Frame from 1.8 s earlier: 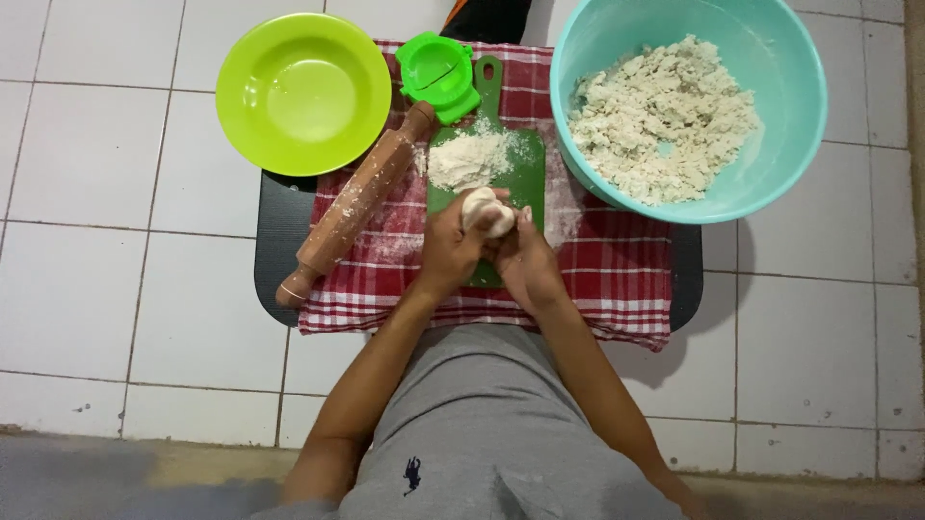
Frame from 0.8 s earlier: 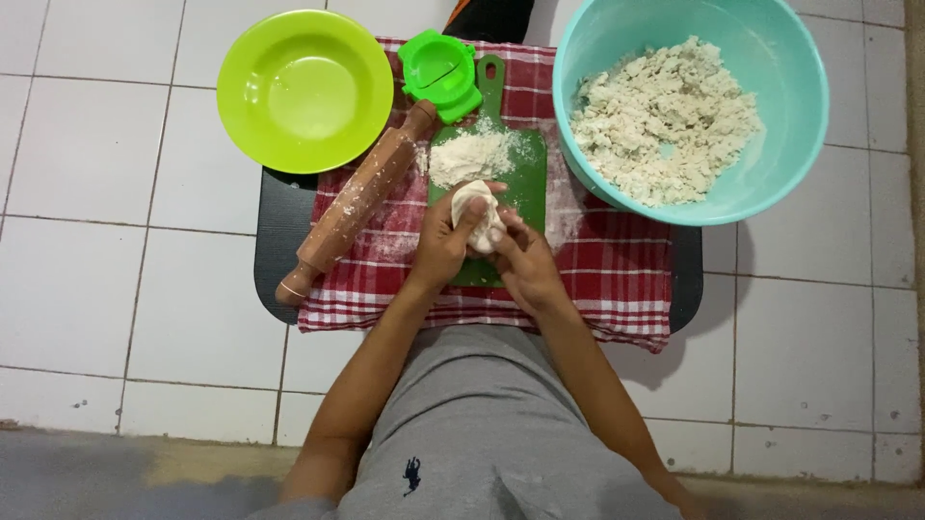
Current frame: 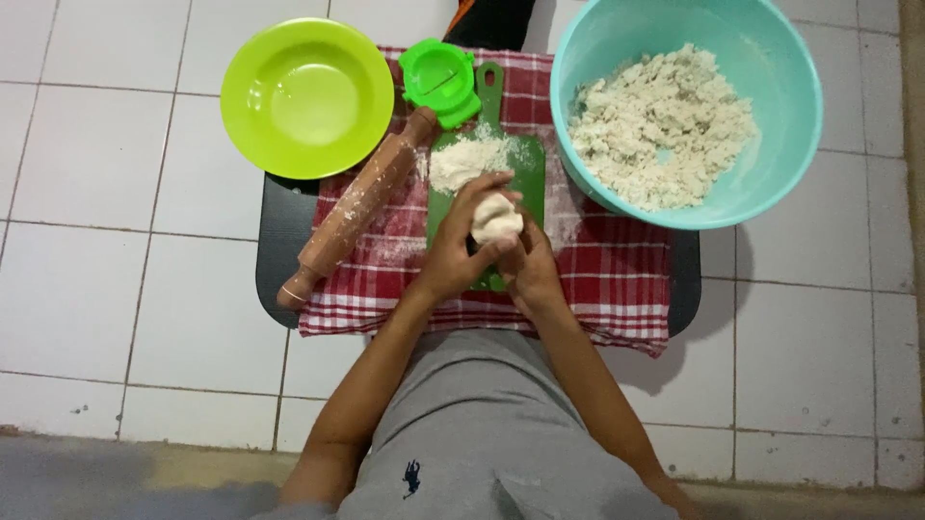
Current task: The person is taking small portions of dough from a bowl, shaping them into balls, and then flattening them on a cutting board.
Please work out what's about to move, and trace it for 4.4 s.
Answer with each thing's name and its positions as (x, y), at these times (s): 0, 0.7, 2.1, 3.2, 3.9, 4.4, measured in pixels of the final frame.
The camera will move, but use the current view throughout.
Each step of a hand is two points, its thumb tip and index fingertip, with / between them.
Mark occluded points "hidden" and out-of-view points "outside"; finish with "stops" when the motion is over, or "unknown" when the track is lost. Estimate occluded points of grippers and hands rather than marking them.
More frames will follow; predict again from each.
small piece of white dough: (496, 220) (491, 222) (493, 221) (506, 237) (495, 223) (515, 220)
left hand: (520, 240)/(518, 196) (519, 237)/(519, 205) (507, 218)/(506, 235) (526, 267)/(526, 225) (517, 242)/(518, 202) (528, 246)/(509, 167)
right hand: (510, 234)/(504, 217) (504, 231)/(500, 201) (506, 233)/(493, 215) (523, 230)/(511, 211) (525, 221)/(508, 210) (530, 212)/(518, 193)

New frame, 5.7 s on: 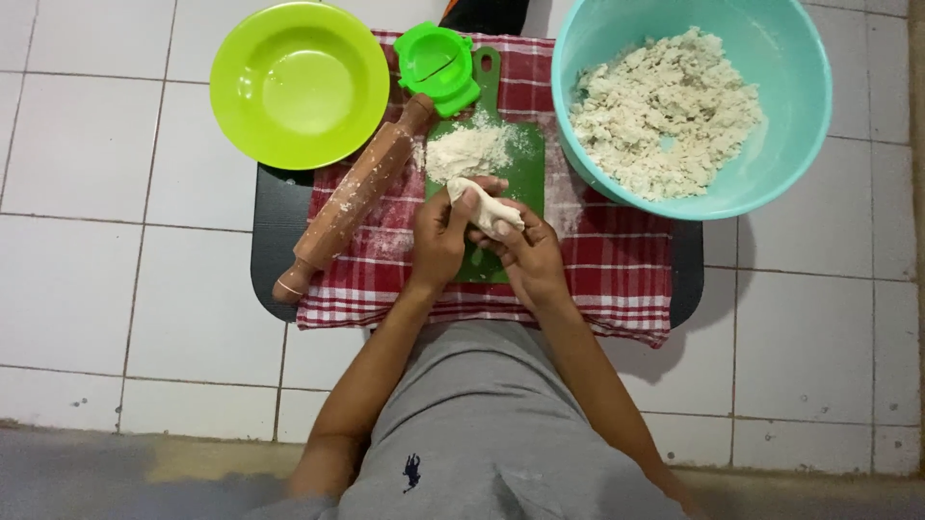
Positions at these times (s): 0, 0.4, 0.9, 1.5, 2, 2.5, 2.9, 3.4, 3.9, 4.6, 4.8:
small piece of white dough: (486, 208) (512, 207) (495, 213) (479, 211) (497, 208) (497, 218) (475, 216) (498, 214) (495, 213) (487, 207) (472, 205)
left hand: (471, 190)/(496, 180) (509, 216)/(533, 183) (505, 221)/(492, 155) (460, 187)/(494, 171) (503, 219)/(499, 158) (526, 235)/(496, 156) (462, 189)/(484, 185) (485, 263)/(506, 164) (511, 222)/(501, 165) (498, 204)/(505, 179) (463, 185)/(478, 168)
right hand: (502, 227)/(495, 202) (543, 213)/(513, 198) (506, 221)/(501, 191) (505, 229)/(499, 209) (516, 221)/(497, 200) (504, 219)/(496, 196) (491, 231)/(484, 208) (531, 216)/(496, 189) (488, 229)/(502, 196) (496, 223)/(500, 192) (488, 222)/(489, 198)

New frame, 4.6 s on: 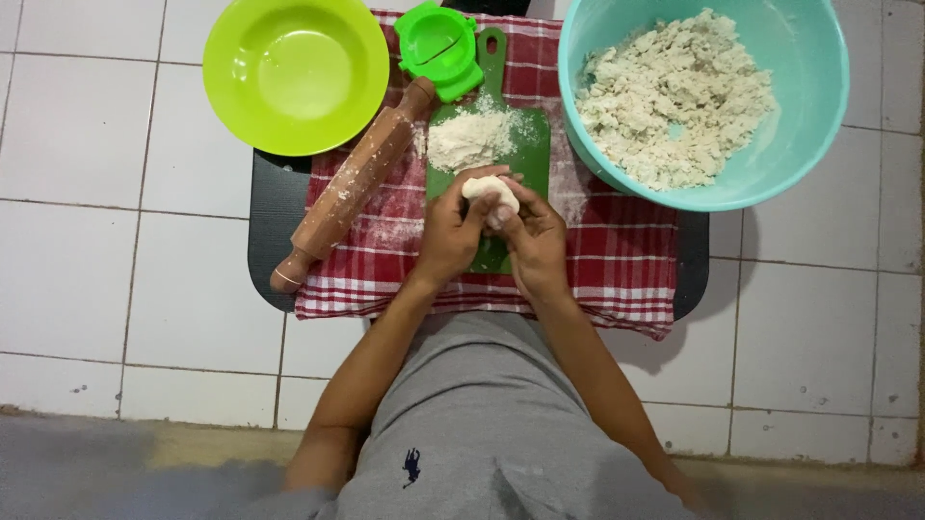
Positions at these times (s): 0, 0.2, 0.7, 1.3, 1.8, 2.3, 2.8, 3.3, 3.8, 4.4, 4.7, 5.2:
small piece of white dough: (491, 196) (476, 195) (472, 187) (494, 197) (470, 196) (485, 200) (494, 199) (463, 199) (500, 204) (494, 199) (494, 204) (481, 203)
left hand: (503, 195)/(511, 168) (468, 175)/(483, 156) (423, 171)/(473, 145) (508, 202)/(494, 142) (448, 163)/(477, 154) (456, 184)/(509, 160) (514, 203)/(492, 137) (440, 167)/(460, 148) (511, 221)/(515, 150) (490, 190)/(501, 147) (513, 207)/(502, 146) (488, 184)/(501, 157)
right hand: (500, 213)/(505, 182) (492, 213)/(493, 187) (507, 210)/(491, 179) (504, 209)/(503, 176) (490, 217)/(489, 185) (525, 205)/(497, 175) (505, 210)/(503, 170) (481, 221)/(479, 188) (522, 213)/(503, 185) (489, 216)/(503, 181) (510, 210)/(517, 170) (492, 208)/(494, 188)

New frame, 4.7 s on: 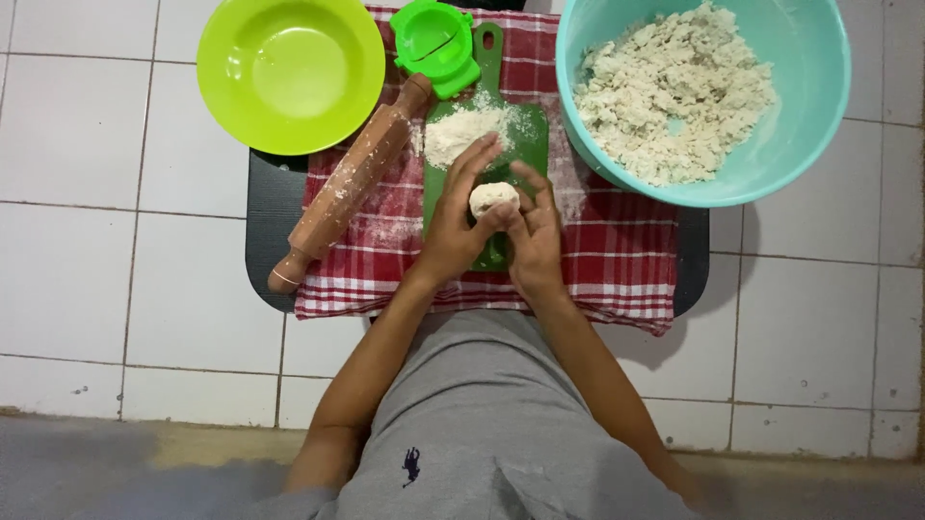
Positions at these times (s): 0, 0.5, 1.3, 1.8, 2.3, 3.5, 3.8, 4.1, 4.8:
small piece of white dough: (494, 201) (481, 200) (498, 188) (494, 196) (496, 192) (477, 196) (479, 187) (509, 194) (506, 201)
left hand: (513, 205)/(502, 142) (488, 181)/(501, 154) (502, 208)/(535, 169) (512, 192)/(499, 134) (506, 194)/(505, 144) (463, 172)/(476, 155) (448, 162)/(472, 145) (510, 208)/(516, 145) (527, 227)/(518, 157)
right hand: (510, 207)/(518, 166) (492, 205)/(494, 185) (527, 204)/(506, 183) (493, 204)/(503, 151) (505, 207)/(511, 162) (503, 213)/(500, 191) (512, 210)/(505, 178) (520, 211)/(515, 186) (512, 204)/(514, 186)

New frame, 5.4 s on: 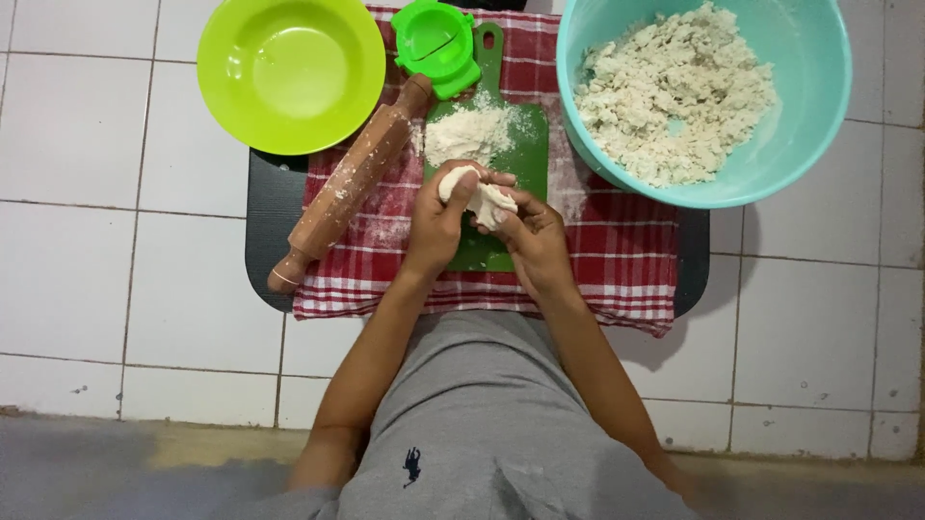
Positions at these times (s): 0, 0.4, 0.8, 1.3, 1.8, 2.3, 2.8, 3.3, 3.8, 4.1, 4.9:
small piece of white dough: (480, 198) (497, 193) (493, 200) (489, 195) (501, 199) (494, 204) (480, 199) (510, 200) (507, 198) (509, 201) (495, 199)
left hand: (478, 174)/(493, 175) (492, 212)/(515, 147) (510, 211)/(492, 137) (504, 200)/(488, 149) (513, 208)/(505, 164) (510, 201)/(518, 169) (462, 169)/(492, 168) (514, 211)/(538, 159) (513, 204)/(512, 148) (524, 215)/(527, 158) (509, 200)/(518, 166)
right hand: (501, 214)/(500, 193) (531, 208)/(506, 180) (492, 225)/(504, 186) (498, 215)/(509, 181) (519, 208)/(512, 174) (506, 208)/(504, 184) (509, 209)/(501, 190) (523, 200)/(509, 173) (507, 211)/(513, 173) (519, 212)/(513, 181) (506, 204)/(503, 187)

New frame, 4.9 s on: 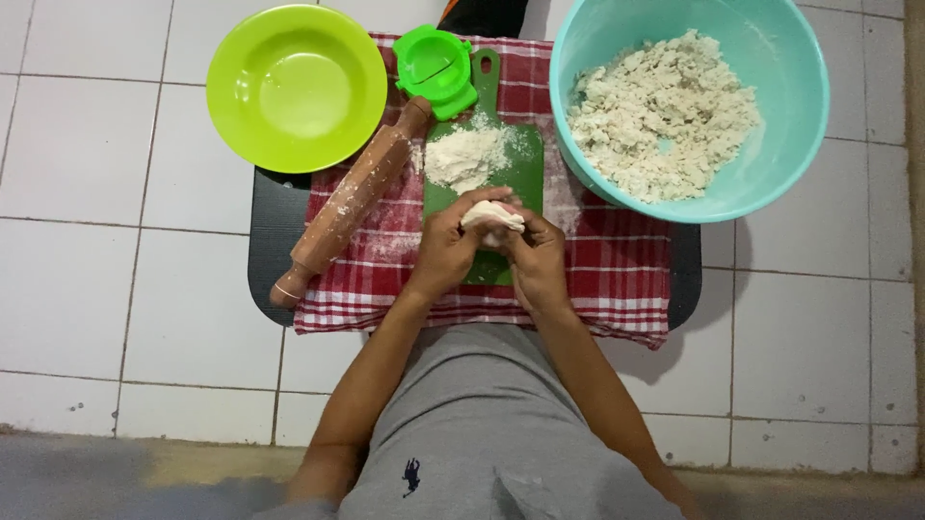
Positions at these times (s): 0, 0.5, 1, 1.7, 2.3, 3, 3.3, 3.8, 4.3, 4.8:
left hand: (505, 219)/(513, 187) (466, 195)/(483, 185) (461, 191)/(480, 192) (503, 209)/(517, 171) (474, 203)/(484, 226) (506, 220)/(521, 193) (485, 194)/(507, 187) (464, 205)/(483, 216) (491, 221)/(498, 167) (495, 210)/(495, 165)
right hand: (503, 223)/(500, 206) (510, 227)/(500, 204) (501, 227)/(498, 210) (516, 225)/(499, 199) (502, 222)/(511, 185) (500, 229)/(499, 212) (489, 230)/(489, 214) (493, 238)/(490, 210) (506, 225)/(503, 194) (493, 228)/(499, 199)

